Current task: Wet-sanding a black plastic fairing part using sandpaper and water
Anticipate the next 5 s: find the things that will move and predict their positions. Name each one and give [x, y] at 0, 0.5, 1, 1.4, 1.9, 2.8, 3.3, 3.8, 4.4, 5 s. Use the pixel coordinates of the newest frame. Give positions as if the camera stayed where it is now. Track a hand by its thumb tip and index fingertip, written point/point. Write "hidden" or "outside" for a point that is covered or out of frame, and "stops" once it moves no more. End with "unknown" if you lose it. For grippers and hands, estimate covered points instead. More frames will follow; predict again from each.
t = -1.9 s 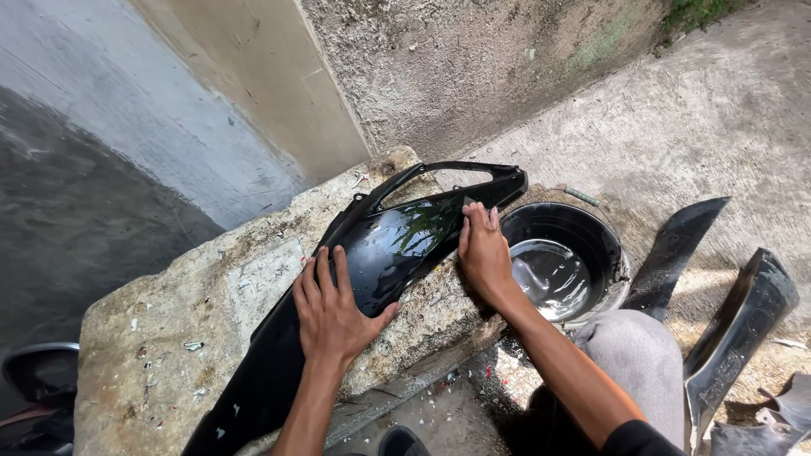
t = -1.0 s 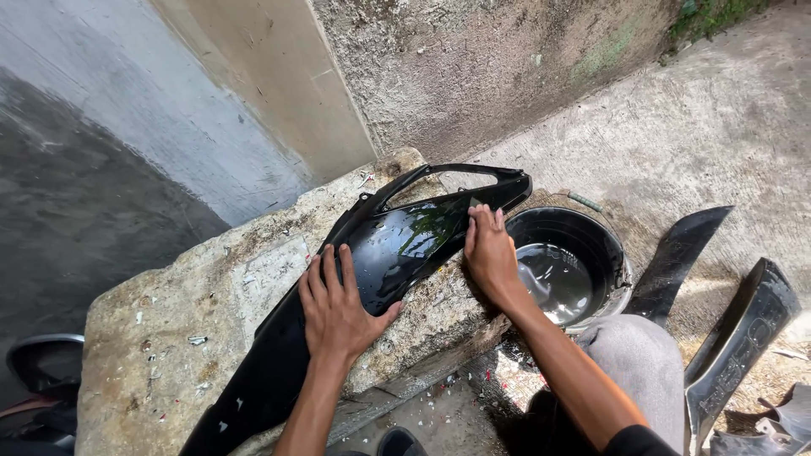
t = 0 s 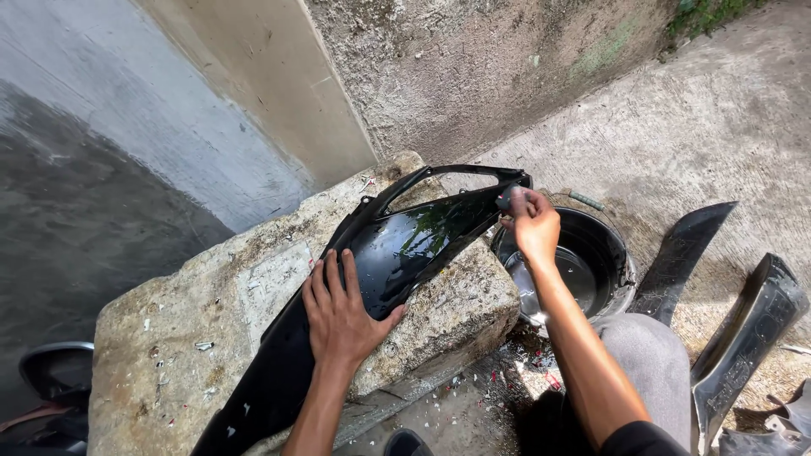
small dark sandpaper piece: [507, 200] [516, 190] [515, 191] [552, 195] [536, 207] [530, 230] [544, 236] [540, 229] [505, 189] [490, 197]
right hand: [516, 194]/[518, 194] [519, 205]/[521, 194] [529, 168]/[519, 195] [542, 205]/[543, 196] [530, 198]/[522, 203] [520, 224]/[533, 222] [537, 235]/[541, 232] [530, 227]/[541, 217] [504, 196]/[501, 185] [502, 214]/[485, 201]

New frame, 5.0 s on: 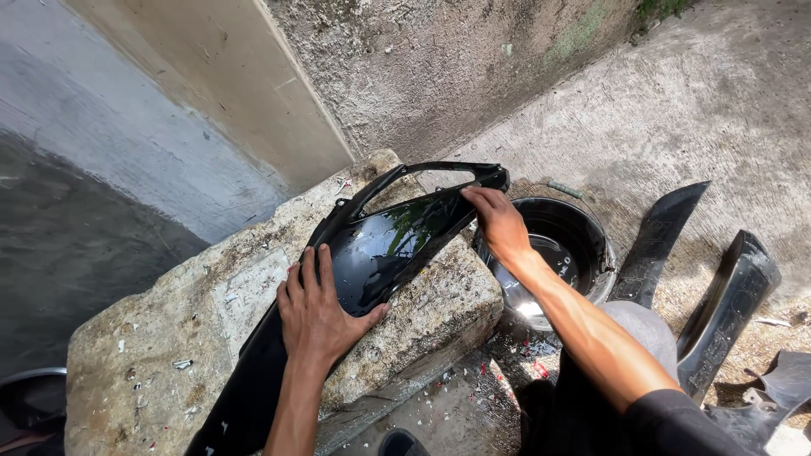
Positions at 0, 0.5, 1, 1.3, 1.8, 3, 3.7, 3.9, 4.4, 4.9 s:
right hand: [479, 207]/[462, 195] [480, 208]/[460, 197] [487, 216]/[461, 203] [484, 219]/[462, 201] [484, 220]/[460, 199] [477, 224]/[453, 210] [469, 212]/[458, 198] [469, 218]/[457, 203] [471, 217]/[458, 200] [472, 216]/[459, 193]

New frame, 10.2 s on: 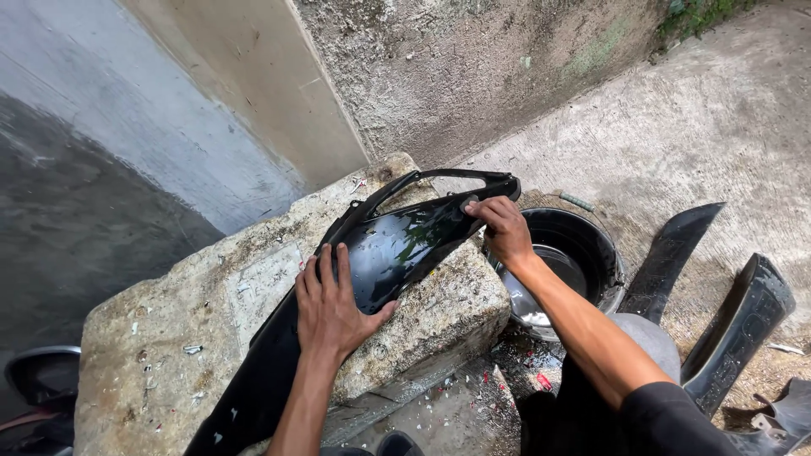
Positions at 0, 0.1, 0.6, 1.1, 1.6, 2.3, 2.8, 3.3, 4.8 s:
small dark sandpaper piece: [468, 205] [474, 198] [476, 194] [463, 197] [476, 192] [453, 216] [452, 214] [460, 212] [487, 190]
right hand: [488, 224]/[469, 210] [491, 218]/[473, 204] [497, 209]/[479, 192] [492, 223]/[464, 205] [480, 217]/[475, 202] [465, 234]/[454, 225] [481, 237]/[454, 223] [485, 232]/[464, 215] [504, 205]/[485, 192]

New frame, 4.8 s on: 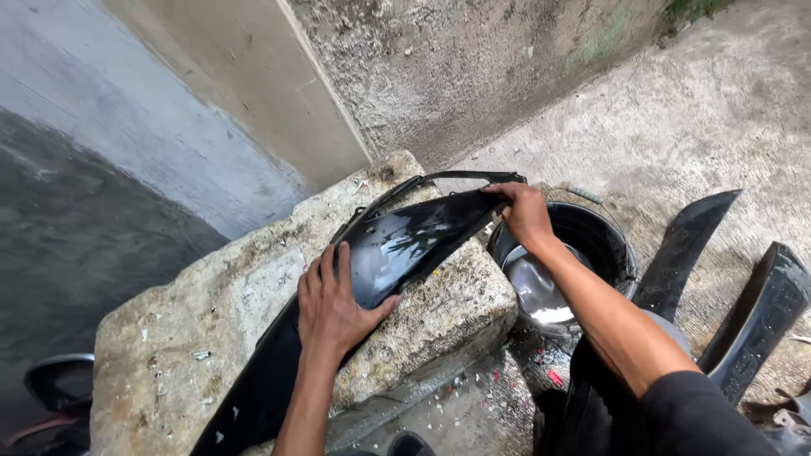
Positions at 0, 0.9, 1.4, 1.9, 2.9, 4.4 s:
black plastic fairing panel: [361, 271] [361, 278] [357, 282] [354, 287] stops
small dark sandpaper piece: [489, 190] [408, 226] [423, 211] [437, 206] [416, 214] [398, 226]
left hand: [397, 299]/[345, 246] [403, 302]/[336, 248] [390, 322]/[329, 258] [390, 318]/[323, 263] stops
right hand: [507, 205]/[488, 192] [412, 250]/[404, 223] [425, 236]/[411, 212] [443, 236]/[428, 209] [427, 245]/[404, 219] [419, 263]/[392, 230]

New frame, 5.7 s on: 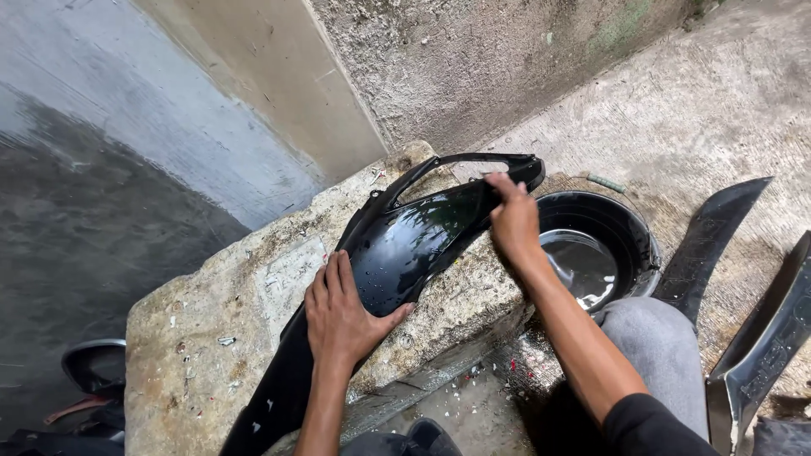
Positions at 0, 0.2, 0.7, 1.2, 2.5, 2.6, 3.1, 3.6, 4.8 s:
small dark sandpaper piece: [493, 179] [434, 203] [435, 203] [453, 194] [517, 172] [481, 184] [502, 179] hidden [467, 168]
right hand: [497, 209]/[475, 183] [442, 213]/[430, 212] [449, 208]/[427, 202] [461, 205]/[442, 192] [514, 190]/[504, 171] [485, 195]/[477, 182] [520, 211]/[494, 177] [578, 202]/[578, 207] [460, 153]/[456, 151]

